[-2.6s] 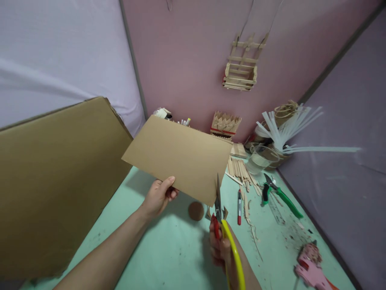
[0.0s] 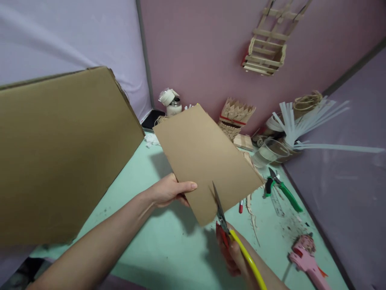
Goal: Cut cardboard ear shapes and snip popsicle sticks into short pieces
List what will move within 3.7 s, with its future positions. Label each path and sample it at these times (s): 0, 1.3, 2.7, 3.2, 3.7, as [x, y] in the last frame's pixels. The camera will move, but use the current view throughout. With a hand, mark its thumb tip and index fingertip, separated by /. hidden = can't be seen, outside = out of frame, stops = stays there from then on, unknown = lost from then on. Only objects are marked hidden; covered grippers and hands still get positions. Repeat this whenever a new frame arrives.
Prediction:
small rectangular cardboard sheet: [206, 161] [209, 164] [174, 146] [157, 161] [153, 168]
yellow and red handled scissors: [224, 224] [224, 229] hidden [210, 217] [206, 211]
left hand: [197, 186]/[198, 183] [196, 190]/[198, 188] [188, 168]/[181, 188] [197, 175]/[190, 197] [197, 178]/[200, 184]
right hand: [231, 238]/[221, 245] [237, 239]/[220, 255] unknown

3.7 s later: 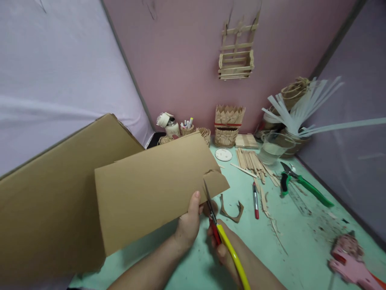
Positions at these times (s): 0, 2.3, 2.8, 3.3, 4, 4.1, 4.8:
small rectangular cardboard sheet: [158, 188] hidden [167, 202] [173, 170] [219, 179] [220, 170] [193, 161]
yellow and red handled scissors: [215, 222] [232, 236] [231, 235] [247, 252] [272, 222] [269, 217] [240, 214]
right hand: [216, 244]/[209, 236] [232, 238]/[220, 255] [225, 232]/[213, 249] [250, 254]/[236, 278] [239, 212]/[246, 211] [238, 207]/[244, 206] [229, 208]/[224, 215]

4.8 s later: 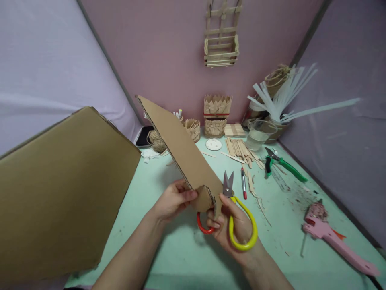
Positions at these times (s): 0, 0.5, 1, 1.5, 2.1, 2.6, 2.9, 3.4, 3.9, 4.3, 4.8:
small rectangular cardboard sheet: [183, 151] [178, 147] [193, 162] [193, 165] [189, 165] [192, 168] [191, 170] stops
yellow and red handled scissors: [229, 196] [242, 231] [237, 216] [230, 222] [233, 222] [235, 222] [236, 224] [235, 225] [238, 222] [238, 224] [237, 225]
rounded cardboard ear piece: [203, 199] [196, 174] [205, 192] [200, 199] [198, 199] [200, 203] [199, 204] [197, 205] [198, 203] [197, 206] [196, 206]
left hand: [198, 193]/[201, 183] [194, 170]/[195, 160] [207, 188]/[207, 179] [201, 196]/[208, 185] [200, 197]/[207, 187] [203, 200]/[210, 187] [202, 202]/[208, 189] [199, 204]/[206, 190] [200, 202]/[208, 186] [200, 205]/[208, 189] [200, 207]/[206, 189]
right hand: [219, 192]/[216, 199] [234, 245]/[247, 252] [228, 223]/[241, 234] [219, 229]/[234, 240] [225, 233]/[241, 239] [228, 228]/[243, 238] [225, 232]/[246, 241] [226, 234]/[244, 238] [231, 236]/[245, 235] [229, 231]/[247, 237] [226, 232]/[245, 240]

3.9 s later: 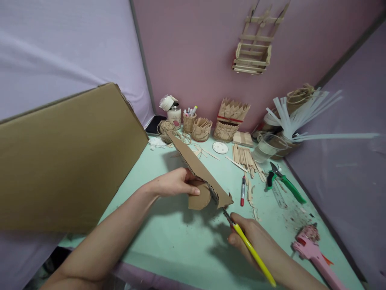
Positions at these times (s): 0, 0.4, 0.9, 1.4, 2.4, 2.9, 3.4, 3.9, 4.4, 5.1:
small rectangular cardboard sheet: [197, 166] [196, 167] [197, 169] [197, 172] [192, 157] [92, 173] stops
yellow and red handled scissors: [233, 223] [233, 225] [231, 226] [228, 226] hidden hidden hidden [225, 183] [229, 175] [222, 179]
rounded cardboard ear piece: [200, 196] [199, 198] [197, 199] [196, 204] [179, 195] [130, 191] [126, 191] [196, 185] [202, 179] [190, 167]
left hand: [202, 195]/[212, 183] [202, 199]/[212, 186] [202, 200]/[209, 185] [200, 204]/[209, 188] [192, 164]/[191, 182] [127, 159]/[135, 164] [133, 160]/[139, 168] [201, 164]/[197, 171] [206, 175]/[206, 175] [194, 165]/[192, 161]

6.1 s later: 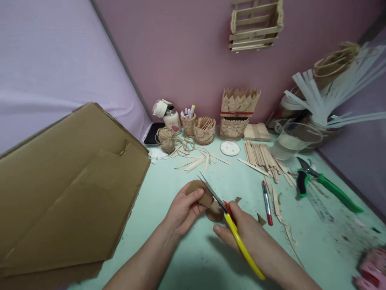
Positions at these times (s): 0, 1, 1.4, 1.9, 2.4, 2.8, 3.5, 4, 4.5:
yellow and red handled scissors: [224, 210] [235, 229] [242, 234] [250, 244] [254, 249] [257, 257] [263, 259] [266, 268] [267, 273]
rounded cardboard ear piece: [200, 193] [206, 205] [209, 212] [216, 219] [215, 221] [217, 226] [222, 235] [224, 243] [224, 248]
left hand: [205, 189]/[203, 184] [212, 198]/[212, 193] [216, 204]/[216, 202] [224, 213]/[223, 209] [225, 218]/[223, 212] [229, 224]/[228, 220] [233, 235]/[229, 230] [235, 249]/[239, 243] [236, 252]/[239, 243]
right hand: [216, 225]/[225, 221] [227, 235]/[233, 252] [233, 250]/[238, 248] [240, 250]/[248, 262] [238, 266]/[247, 264] [246, 266]/[259, 288] [254, 281]/[268, 288] outside outside

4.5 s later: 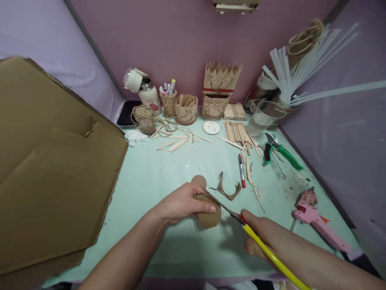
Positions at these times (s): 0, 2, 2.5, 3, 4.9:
rounded cardboard ear piece: [208, 211] [211, 202] [212, 207] [210, 209] [210, 197]
left hand: [218, 211]/[220, 205] [221, 196]/[220, 204] [224, 202]/[222, 211] [223, 205]/[221, 216] [222, 197]/[220, 202]

